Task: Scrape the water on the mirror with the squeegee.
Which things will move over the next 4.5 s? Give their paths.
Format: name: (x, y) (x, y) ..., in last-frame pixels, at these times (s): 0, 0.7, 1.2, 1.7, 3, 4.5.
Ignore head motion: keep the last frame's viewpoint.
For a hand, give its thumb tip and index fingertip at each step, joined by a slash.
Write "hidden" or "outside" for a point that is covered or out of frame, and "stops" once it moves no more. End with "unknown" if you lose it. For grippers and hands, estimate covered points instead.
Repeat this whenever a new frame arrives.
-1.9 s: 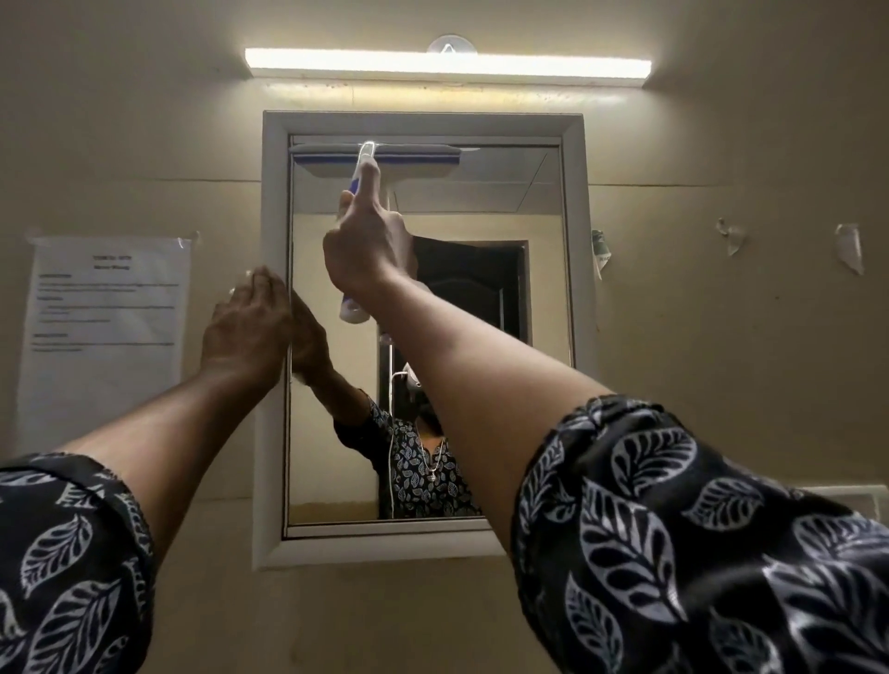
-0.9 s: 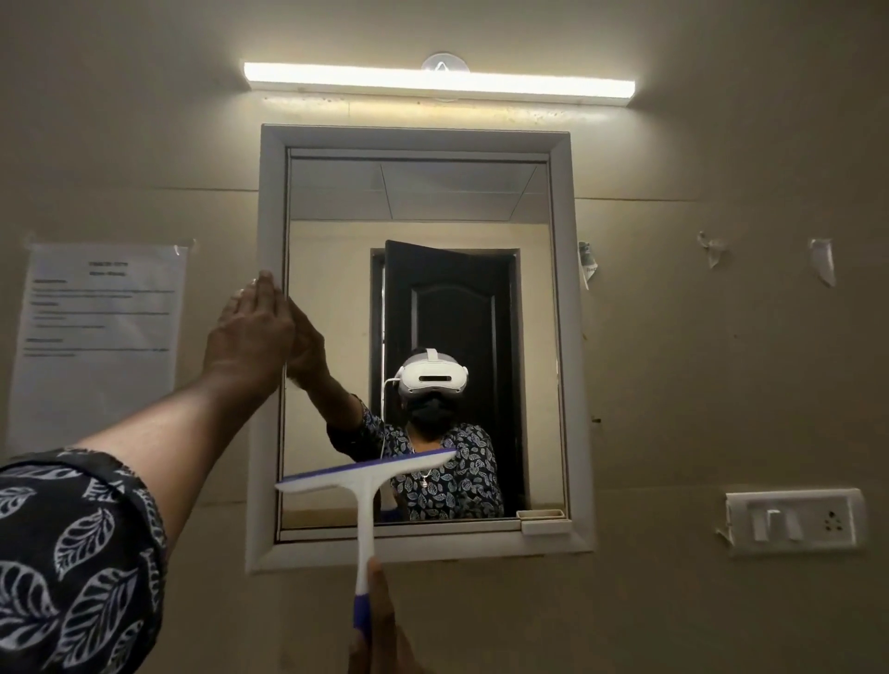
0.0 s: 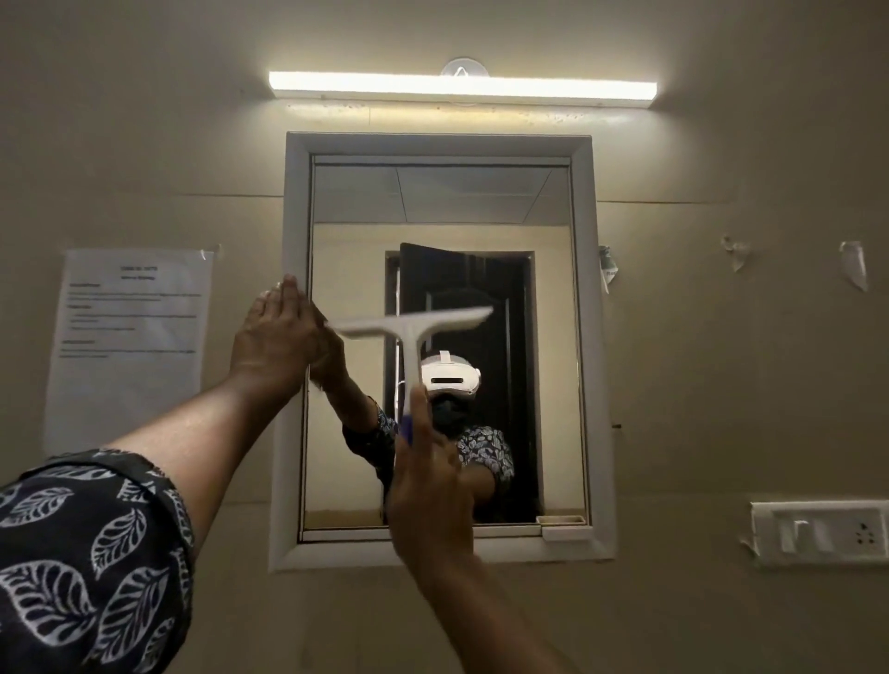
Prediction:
white and blue squeegee: (413, 389) (395, 628) (514, 239) (518, 289) (517, 195) (439, 193)
right hand: (394, 442)/(424, 386) (327, 389)/(347, 327) (518, 252)/(543, 221) (511, 327)/(530, 285) (511, 203)/(524, 172) (430, 203)/(441, 166)

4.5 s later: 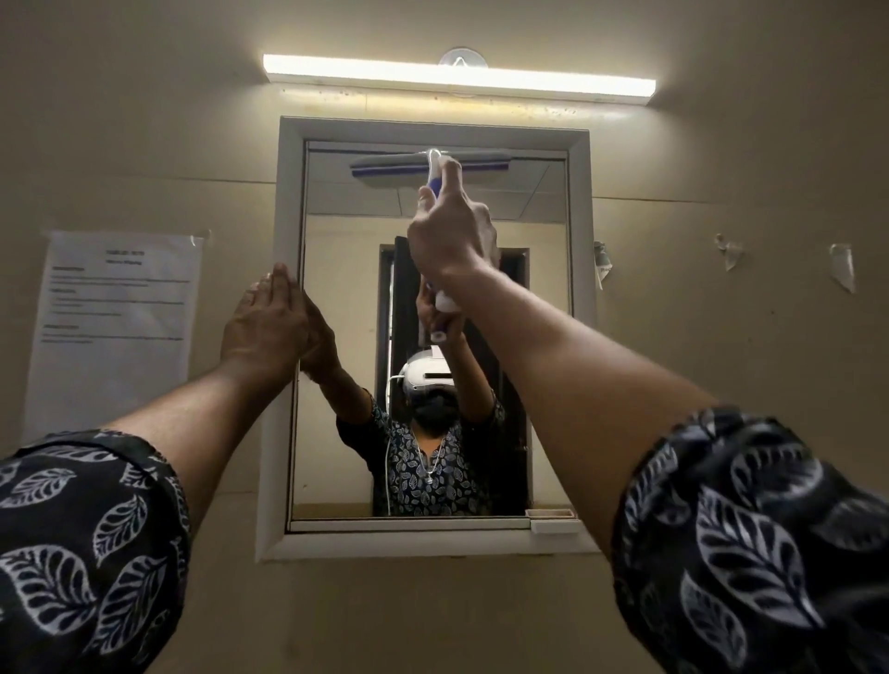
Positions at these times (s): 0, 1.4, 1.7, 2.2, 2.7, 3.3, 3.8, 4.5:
white and blue squeegee: (436, 181) (410, 238) (393, 230) (383, 405) (368, 619) (392, 219) (379, 468) (443, 294)
left hand: (281, 348)/(290, 268) (283, 347)/(289, 267) (275, 360)/(288, 271) (270, 374)/(286, 274) (271, 371)/(287, 271) (272, 367)/(290, 270) (272, 373)/(286, 273) (276, 350)/(287, 269)
right hand: (426, 190)/(438, 153) (404, 254)/(425, 214) (377, 249)/(397, 213) (361, 447)/(392, 387) outside/(367, 589) (377, 229)/(400, 195) (351, 520)/(390, 457) (434, 304)/(453, 266)

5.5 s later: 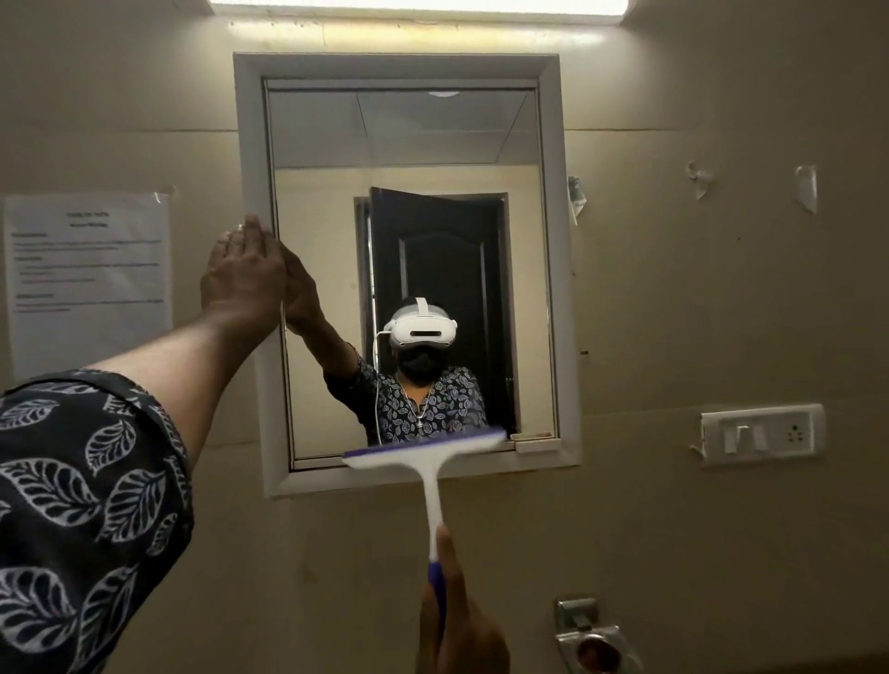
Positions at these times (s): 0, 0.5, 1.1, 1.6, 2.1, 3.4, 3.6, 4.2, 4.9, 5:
white and blue squeegee: (436, 539) (455, 285) (491, 205) (507, 525) (488, 220) (497, 483) (495, 495) (430, 250) (362, 300) (368, 399)
left hand: (259, 304)/(261, 220) (262, 295)/(260, 217) (259, 299)/(262, 218) (258, 303)/(263, 219) (259, 306)/(262, 220) (255, 311)/(262, 223) (254, 309)/(261, 222) (258, 302)/(260, 219) (257, 319)/(260, 222) (259, 323)/(260, 223)
right hand: (403, 493)/(418, 430) (447, 276)/(471, 234) (488, 235)/(503, 199) (499, 552)/(502, 510) (488, 220)/(495, 188) (488, 521)/(498, 467) (487, 526)/(497, 477) (429, 265)/(435, 220) (341, 350)/(365, 295) (345, 440)/(375, 382)

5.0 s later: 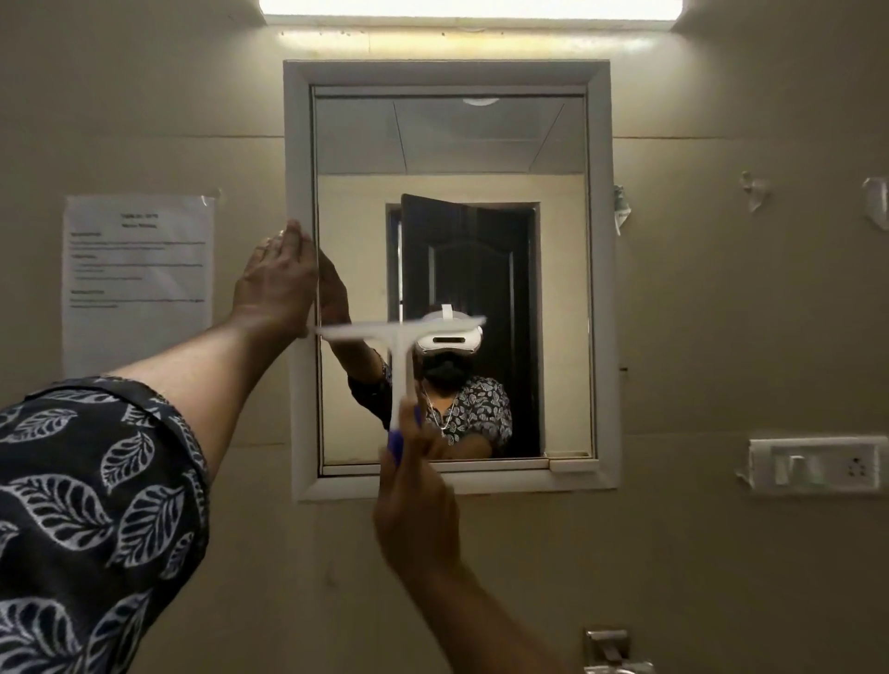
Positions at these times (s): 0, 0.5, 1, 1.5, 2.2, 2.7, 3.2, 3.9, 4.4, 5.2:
white and blue squeegee: (401, 409) (422, 469) (509, 168) (499, 509) (502, 189) (497, 316) (481, 497) (532, 173) (516, 134) (530, 548)
left hand: (294, 326)/(301, 228) (291, 314)/(303, 224) (290, 317)/(302, 227) (291, 315)/(304, 227) (291, 315)/(303, 225) (290, 309)/(303, 225) (293, 319)/(301, 226) (291, 307)/(302, 222) stops
right hand: (376, 450)/(409, 392) (290, 309)/(353, 285) (500, 178)/(518, 144) (454, 500)/(478, 443) (491, 211)/(519, 173) (485, 360)/(517, 309) (447, 555)/(484, 482) (523, 175)/(538, 136) (509, 145)/(523, 128) (392, 350)/(449, 309)

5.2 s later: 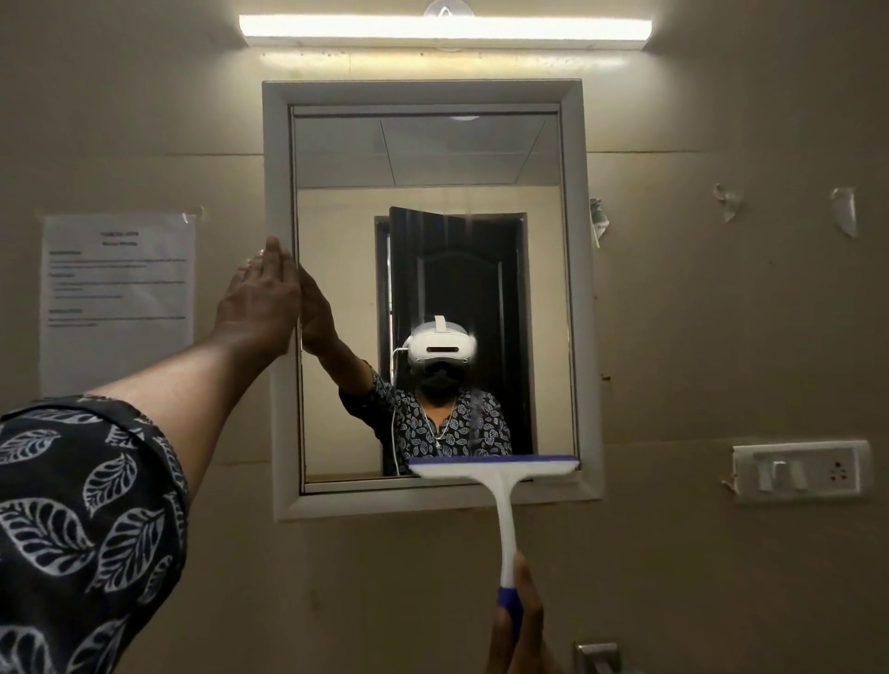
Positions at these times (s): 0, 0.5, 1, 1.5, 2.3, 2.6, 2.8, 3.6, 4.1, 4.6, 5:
white and blue squeegee: (508, 563) (443, 294) (375, 192) (376, 499) (429, 167) (422, 213) (417, 327) (419, 458) (478, 143) (499, 362) (481, 553)
right hand: (369, 366)/(426, 323) (405, 260)/(428, 223) (360, 227)/(379, 174) (346, 414)/(353, 376) (423, 185)/(439, 146) (411, 246)/(427, 194) (397, 368)/(425, 314) (259, 344)/(324, 288) (472, 155)/(487, 118) (490, 396)/(515, 347) (287, 328)/(350, 292)

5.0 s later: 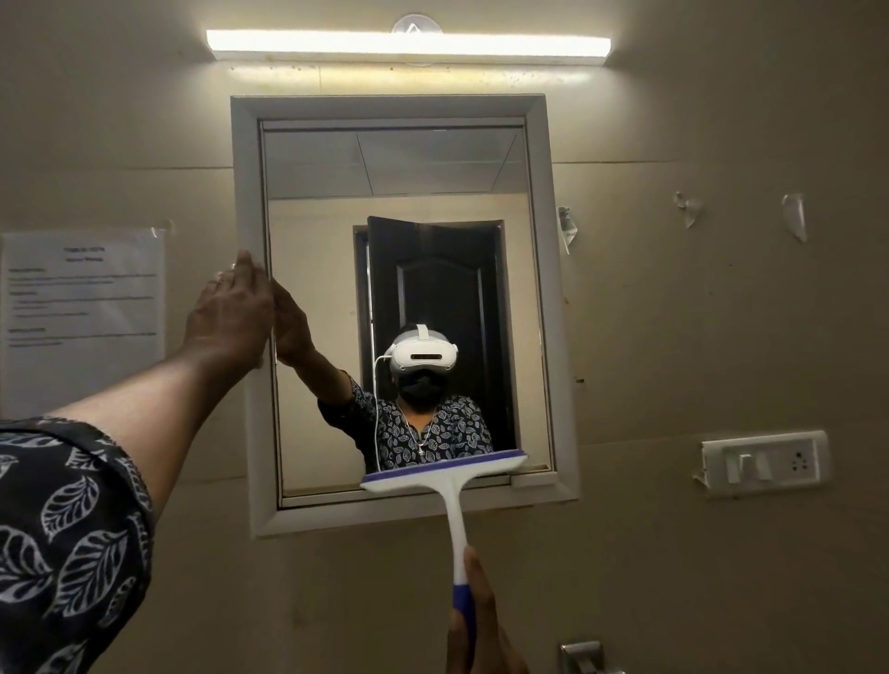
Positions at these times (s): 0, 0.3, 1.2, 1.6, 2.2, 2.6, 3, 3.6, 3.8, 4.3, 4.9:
white and blue squeegee: (460, 559) (459, 343) (471, 232) (486, 511) (413, 165) (405, 223) (401, 419) (384, 527) (406, 373) (354, 214) (377, 401)
right hand: (259, 342)/(324, 304) (365, 268)/(430, 246) (473, 242)/(478, 212) (451, 500)/(462, 460) (406, 179)/(423, 128) (390, 265)/(410, 193) (369, 482)/(405, 420) (273, 366)/(283, 307) (262, 331)/(359, 298) (344, 265)/(363, 198) (353, 464)/(383, 410)

